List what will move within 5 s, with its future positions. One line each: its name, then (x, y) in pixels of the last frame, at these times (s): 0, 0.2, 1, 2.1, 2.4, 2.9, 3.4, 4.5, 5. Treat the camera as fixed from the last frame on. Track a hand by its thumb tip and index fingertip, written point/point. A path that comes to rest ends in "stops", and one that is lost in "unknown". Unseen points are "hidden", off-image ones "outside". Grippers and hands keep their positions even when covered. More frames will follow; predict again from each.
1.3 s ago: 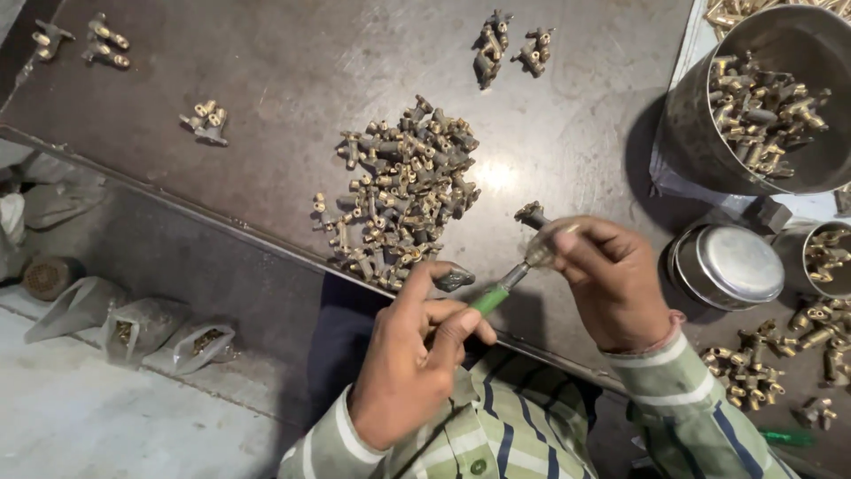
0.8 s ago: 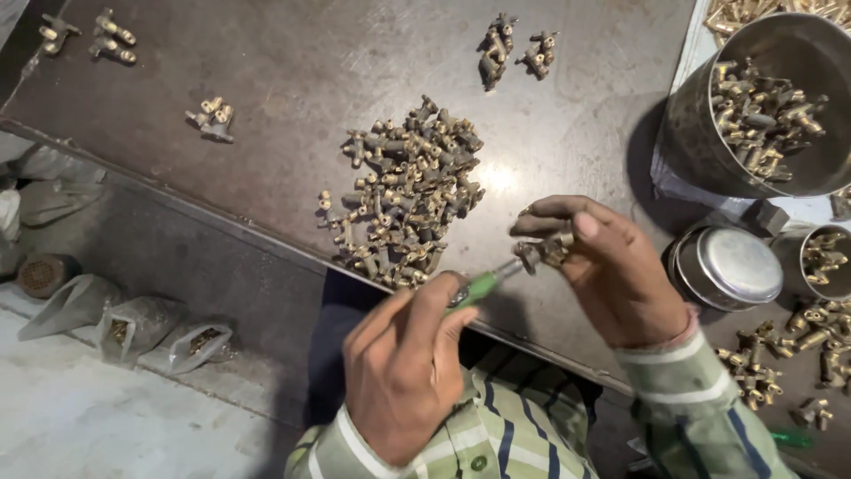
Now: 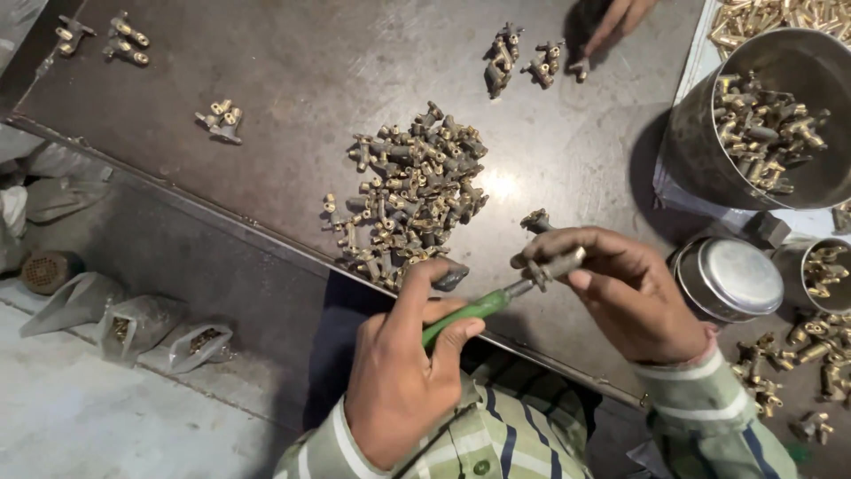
green-handled tool: (476, 310) (481, 294) (436, 285) (502, 289) (463, 319) (406, 328) (498, 293) (609, 362) (546, 299)
small brass spindle: hidden hidden hidden (550, 264) (503, 280) (447, 284) (533, 227) (540, 272) (540, 191)
left hand: (479, 320)/(457, 266) (465, 313)/(451, 279) (435, 305)/(409, 255) (473, 321)/(482, 278) (436, 339)/(428, 293) (396, 349)/(374, 312) (496, 312)/(454, 257) (505, 324)/(520, 252) (522, 329)/(482, 241)
right hand: (575, 275)/(549, 249) (609, 255)/(569, 249) (751, 156)/(744, 158) (562, 270)/(548, 250) (509, 292)/(493, 276) (484, 272)/(471, 254) (528, 274)/(502, 273) (598, 309)/(548, 282) (560, 258)/(533, 239)

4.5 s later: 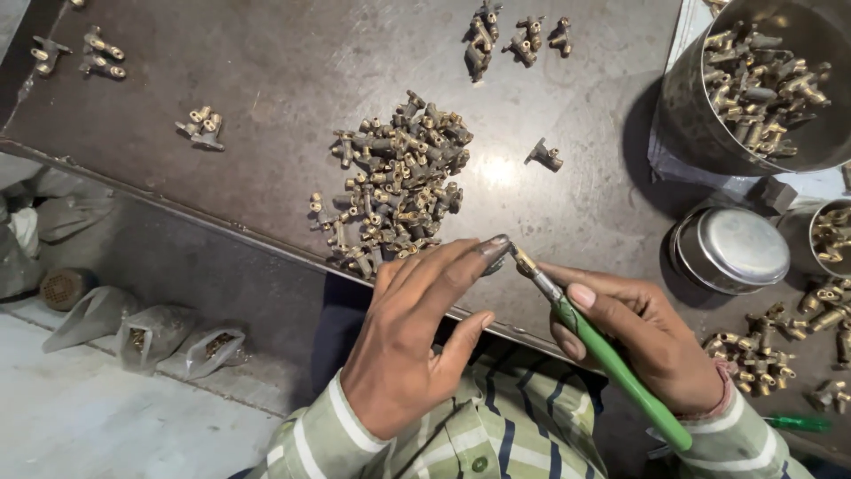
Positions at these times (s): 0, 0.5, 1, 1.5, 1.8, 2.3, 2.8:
green-handled tool: (598, 347) (530, 287) (526, 288) (606, 333) (590, 336) (598, 332) (468, 254)
small brass spindle: (524, 259) (516, 176) (524, 177) (536, 240) (525, 247) (527, 240) (512, 162)
left hand: (484, 317)/(491, 243) (500, 321)/(458, 234) (499, 327)/(438, 241) (502, 306)/(504, 227) (478, 307)/(491, 235) (476, 306)/(487, 225) (464, 301)/(426, 240)
right hand: (583, 294)/(534, 269) (541, 245)/(514, 226) (537, 246)/(507, 230) (595, 277)/(546, 254) (579, 283)/(537, 254) (586, 277)/(541, 256) (510, 227)/(495, 214)

